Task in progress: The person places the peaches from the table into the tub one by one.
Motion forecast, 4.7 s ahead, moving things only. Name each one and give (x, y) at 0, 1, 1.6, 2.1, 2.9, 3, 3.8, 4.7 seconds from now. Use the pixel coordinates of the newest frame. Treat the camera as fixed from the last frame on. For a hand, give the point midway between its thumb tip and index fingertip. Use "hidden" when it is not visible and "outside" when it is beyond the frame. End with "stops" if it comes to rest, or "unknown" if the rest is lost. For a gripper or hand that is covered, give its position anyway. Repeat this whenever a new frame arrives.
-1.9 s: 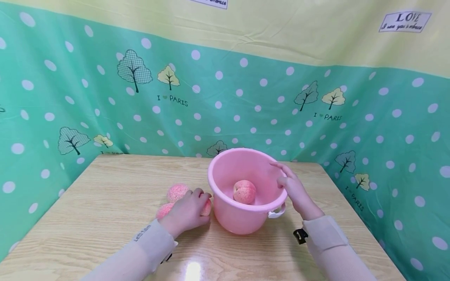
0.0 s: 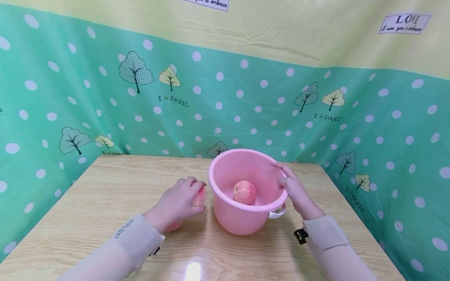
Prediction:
pink and yellow peach: (195, 197) (193, 193) (193, 193) (194, 191) (194, 188) (195, 188) (197, 184) (203, 178)
left hand: (201, 198) (197, 195) (197, 193) (198, 192) (199, 189) (198, 189) (201, 184) (207, 176)

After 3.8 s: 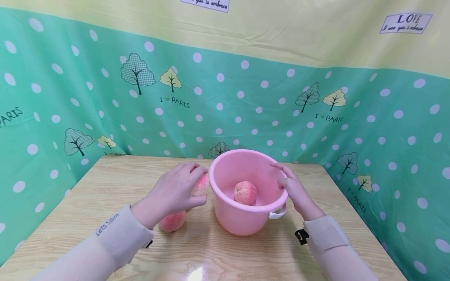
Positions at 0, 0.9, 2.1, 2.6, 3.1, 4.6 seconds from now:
pink and yellow peach: (198, 184) (203, 178) (220, 173) (224, 170) (229, 169) (235, 173)
left hand: (202, 185) (208, 176) (224, 171) (229, 170) (234, 170) (241, 174)

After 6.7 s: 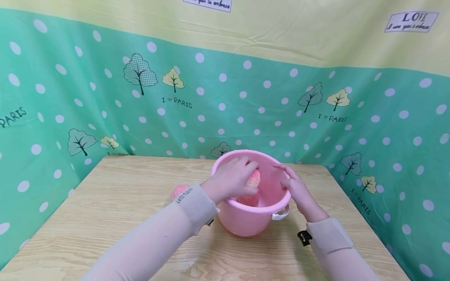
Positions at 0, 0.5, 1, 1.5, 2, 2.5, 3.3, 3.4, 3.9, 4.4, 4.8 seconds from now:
left hand: (256, 181) (257, 179) (251, 174) (246, 172) (237, 169) (230, 168) (218, 168) (217, 169) (210, 171) (203, 172) (199, 176)

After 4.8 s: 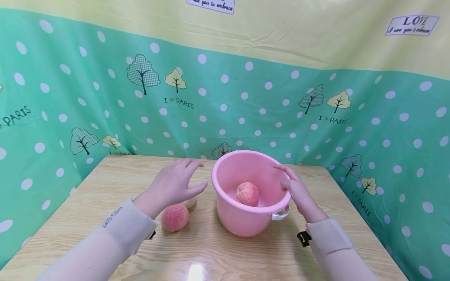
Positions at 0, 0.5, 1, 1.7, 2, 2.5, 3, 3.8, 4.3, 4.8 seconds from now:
left hand: (201, 176) (197, 180) (193, 186) (189, 193) (188, 196) (183, 203) (181, 207) (181, 210) (181, 212) (183, 214)

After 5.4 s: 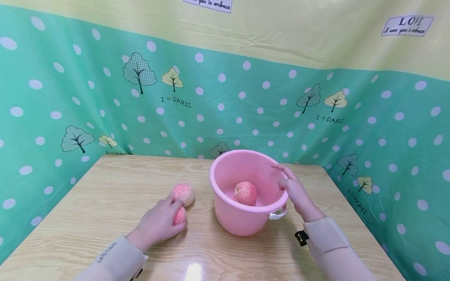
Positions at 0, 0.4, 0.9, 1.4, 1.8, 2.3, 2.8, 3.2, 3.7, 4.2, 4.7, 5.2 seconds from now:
pink peach: (173, 217) (173, 217) (173, 217) (173, 216) (175, 214) (177, 211) (179, 209) (181, 206) (183, 203) (183, 199) (183, 196) (182, 193)
left hand: (180, 216) (179, 217) (179, 216) (179, 216) (180, 212) (181, 210) (184, 209) (185, 206) (188, 203) (187, 199) (187, 196) (187, 193)

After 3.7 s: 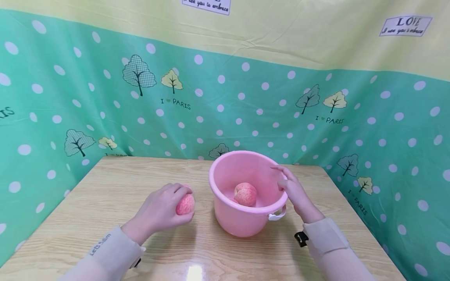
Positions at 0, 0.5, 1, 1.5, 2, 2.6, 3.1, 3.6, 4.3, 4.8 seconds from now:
pink peach: (182, 205) (183, 200) (182, 198) (182, 195) (183, 190) (185, 185) (188, 181) (191, 175) (199, 171) (204, 170)
left hand: (187, 204) (186, 201) (187, 198) (187, 194) (189, 189) (191, 184) (194, 180) (198, 175) (204, 172) (210, 171)

